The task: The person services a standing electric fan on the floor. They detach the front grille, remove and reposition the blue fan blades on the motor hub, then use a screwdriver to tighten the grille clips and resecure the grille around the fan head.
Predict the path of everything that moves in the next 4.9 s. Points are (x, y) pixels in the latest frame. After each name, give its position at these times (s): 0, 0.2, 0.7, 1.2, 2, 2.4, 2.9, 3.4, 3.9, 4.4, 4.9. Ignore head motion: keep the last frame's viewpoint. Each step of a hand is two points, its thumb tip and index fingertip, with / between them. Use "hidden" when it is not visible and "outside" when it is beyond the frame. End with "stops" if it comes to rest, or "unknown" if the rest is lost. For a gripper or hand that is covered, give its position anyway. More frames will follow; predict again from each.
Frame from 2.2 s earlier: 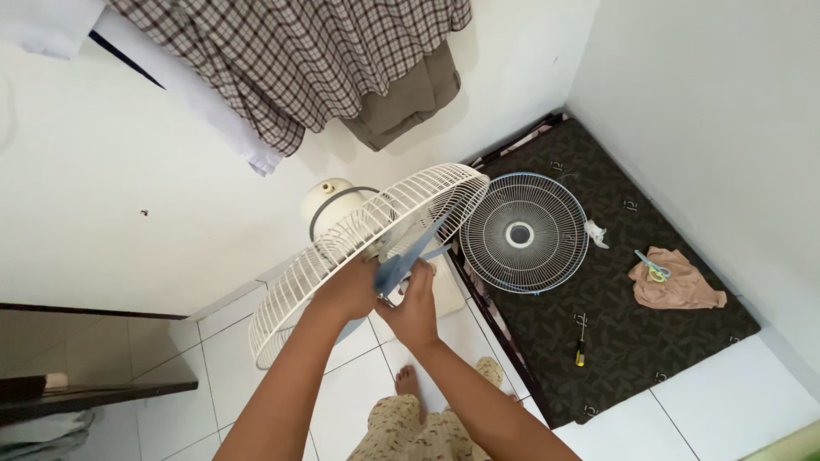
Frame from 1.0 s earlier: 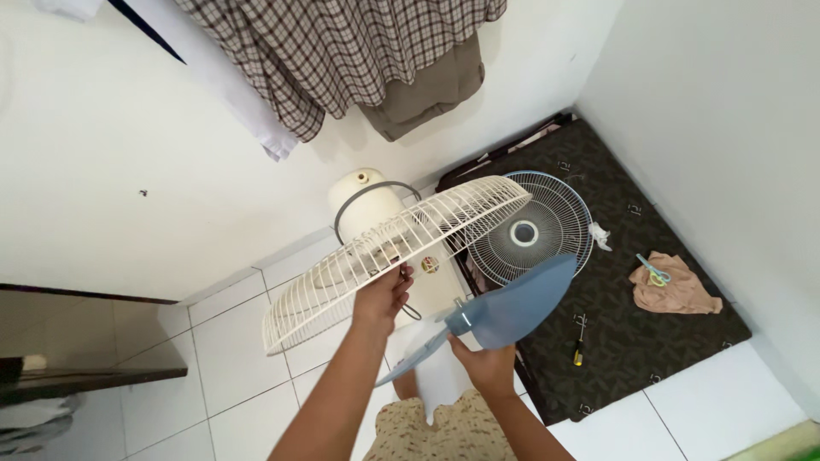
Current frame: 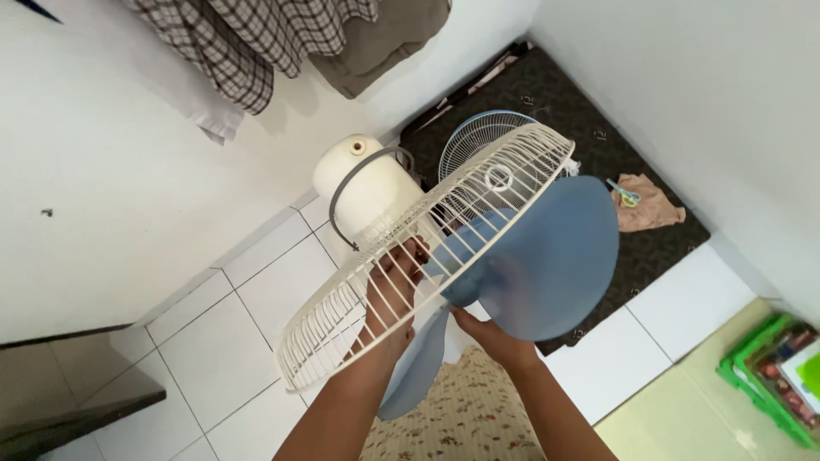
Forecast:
blue fan blade: (466, 282) (462, 279) (472, 292) (493, 300) (468, 281) (458, 278) (461, 269) (459, 265) (451, 258) (449, 244) (441, 226)
left hand: (407, 245)/(420, 250) (428, 257)/(439, 264) (451, 270)/(452, 274) (469, 284)/(473, 280) (440, 276)/(447, 266) (429, 266)/(435, 255) (429, 266)/(438, 258) (395, 282)/(404, 272) (279, 287)/(284, 283) (360, 314)/(366, 207) (344, 312)/(367, 213)
right hand: (452, 306)/(482, 264) (451, 308)/(464, 287) (480, 303)/(489, 274) (499, 307)/(520, 274) (451, 308)/(471, 284) (440, 304)/(460, 284) (442, 297)/(459, 274) (443, 290)/(460, 273) (436, 279)/(472, 249) (429, 268)/(470, 228) (418, 248)/(456, 217)

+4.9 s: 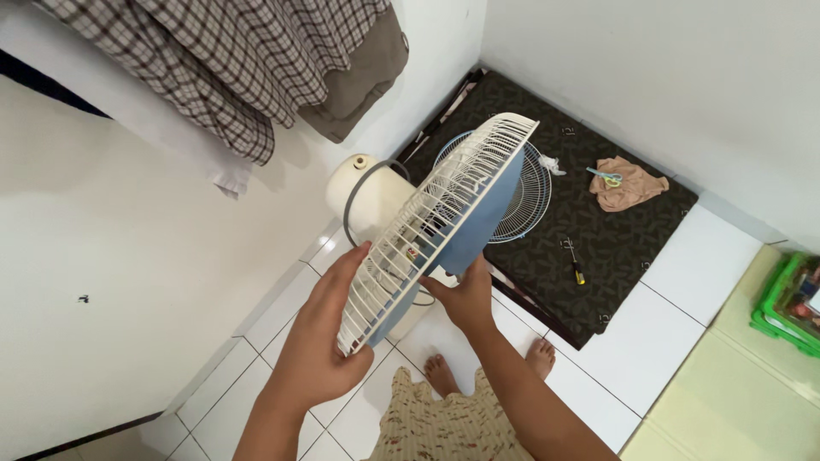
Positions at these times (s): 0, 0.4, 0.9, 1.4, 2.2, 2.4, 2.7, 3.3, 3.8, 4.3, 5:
blue fan blade: (436, 254) (433, 253) (438, 246) (445, 235) stops
small white blade cap nut: hidden hidden hidden (445, 260) (417, 244) (416, 242) (416, 246) (420, 246) (414, 246) (414, 241) (414, 240)
left hand: (360, 346)/(362, 247) (360, 342)/(359, 242) (436, 287)/(413, 263) (403, 269)/(385, 261) (399, 267)/(384, 261) (396, 263)/(380, 259) (398, 264)/(383, 256) (396, 266)/(381, 260) (396, 267)/(381, 259) (393, 261)/(377, 255) (388, 255)/(378, 245)
right hand: (419, 279)/(448, 241) (418, 274)/(443, 240) (416, 271)/(429, 232) (441, 259)/(444, 247) (417, 244)/(421, 233) (410, 250)/(422, 235) (421, 238)/(415, 243) (414, 248)/(419, 239) (410, 251)/(414, 249) (409, 248)/(417, 236) (406, 247)/(420, 231)

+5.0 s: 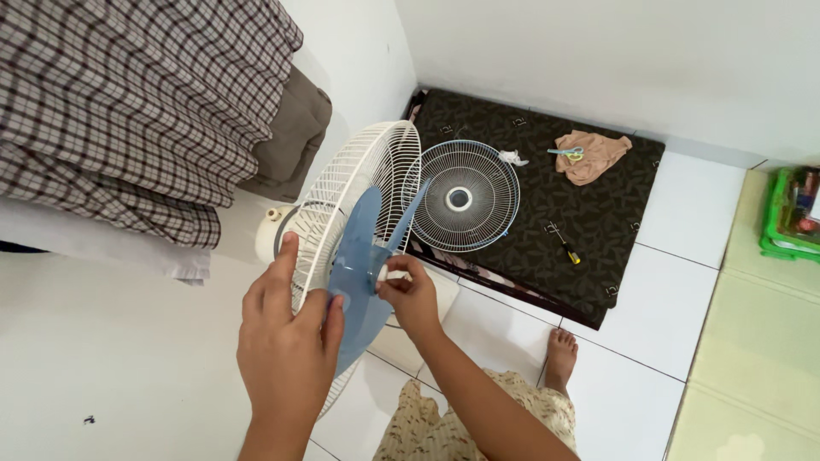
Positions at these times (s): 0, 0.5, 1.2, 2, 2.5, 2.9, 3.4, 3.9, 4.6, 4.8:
small white blade cap nut: (383, 274) (382, 278) (383, 273) hidden hidden hidden hidden (396, 288) (384, 285) (383, 285)
left hand: (334, 303)/(321, 296) (336, 306)/(322, 295) (335, 304)/(321, 302) (399, 366)/(389, 334) (388, 377)/(380, 346) (378, 385)/(377, 352) (368, 372)/(354, 360) (344, 368)/(335, 368) (327, 363)/(314, 369) (326, 363)/(313, 367)
right hand: (377, 284)/(387, 264) (386, 267)/(385, 271) (377, 281)/(385, 264) (421, 281)/(417, 264) (417, 295)/(420, 271) (420, 294)/(415, 282) (408, 299)/(410, 282) (397, 297)/(403, 278) (380, 298)/(388, 278) (382, 286)/(384, 284)

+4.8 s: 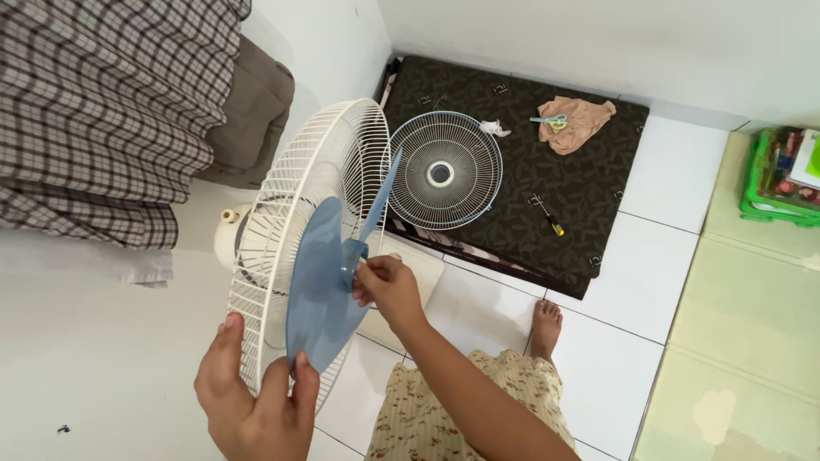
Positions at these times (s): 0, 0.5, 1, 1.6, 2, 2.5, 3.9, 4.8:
left hand: (297, 358)/(282, 363) (289, 358)/(277, 365) (290, 358)/(277, 365) (290, 356)/(274, 363) (289, 354)/(277, 361) (291, 354)/(277, 361) (296, 339)/(283, 343) (298, 325)/(281, 332)
right hand: (359, 269)/(363, 266) (357, 279)/(361, 261) (354, 282)/(361, 259) (353, 265)/(355, 263) (364, 262)/(376, 251) (396, 252)/(389, 253) (380, 255)/(371, 251) (374, 242)/(366, 241)

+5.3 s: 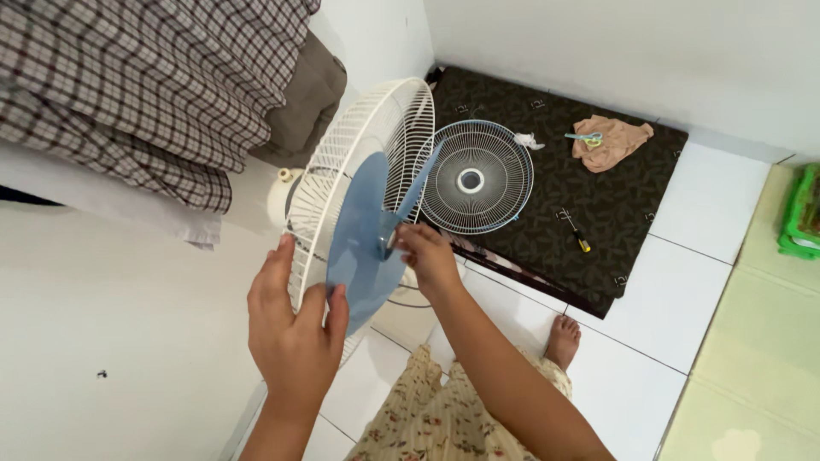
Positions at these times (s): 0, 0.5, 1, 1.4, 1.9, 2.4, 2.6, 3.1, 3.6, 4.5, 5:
left hand: (338, 288)/(322, 290) (341, 282)/(324, 284) (337, 285)/(324, 287) (334, 290)/(321, 294) (335, 299)/(325, 303) (331, 303)/(321, 309) (333, 300)/(322, 307) (336, 293)/(324, 300) (337, 291)/(326, 297) (340, 290)/(328, 294) (345, 299)/(333, 296)
right hand: (406, 228)/(401, 231) (395, 224)/(393, 231) (386, 222)/(383, 237) (385, 223)/(390, 227) (382, 244)/(385, 230) (379, 250)/(382, 232) (384, 235)/(382, 242) (393, 234)/(391, 226) (379, 235)/(378, 227) (392, 225)/(390, 234) (383, 223)/(379, 241)

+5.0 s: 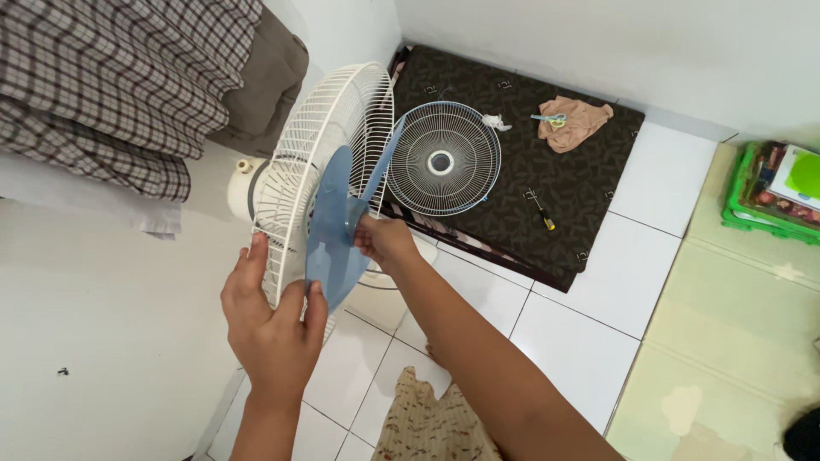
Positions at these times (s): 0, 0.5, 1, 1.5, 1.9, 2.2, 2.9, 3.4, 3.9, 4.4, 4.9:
left hand: (313, 286)/(301, 283) (310, 291)/(300, 288) (314, 292)/(304, 289) (321, 291)/(308, 287) (315, 287)/(301, 280) (330, 289)/(303, 272) (468, 272)/(470, 261) (481, 279)/(481, 278) (474, 269)/(469, 253) (461, 244)/(467, 228) (458, 250)/(457, 238)
right hand: (351, 206)/(348, 224) (351, 213)/(347, 226) (354, 217)/(353, 223) (354, 220)/(352, 217) (352, 222)/(351, 213) (352, 227)/(350, 216) (460, 242)/(455, 237) (503, 273)/(501, 271) (525, 258)/(536, 252) (540, 251)/(547, 243) (536, 260)/(542, 253)

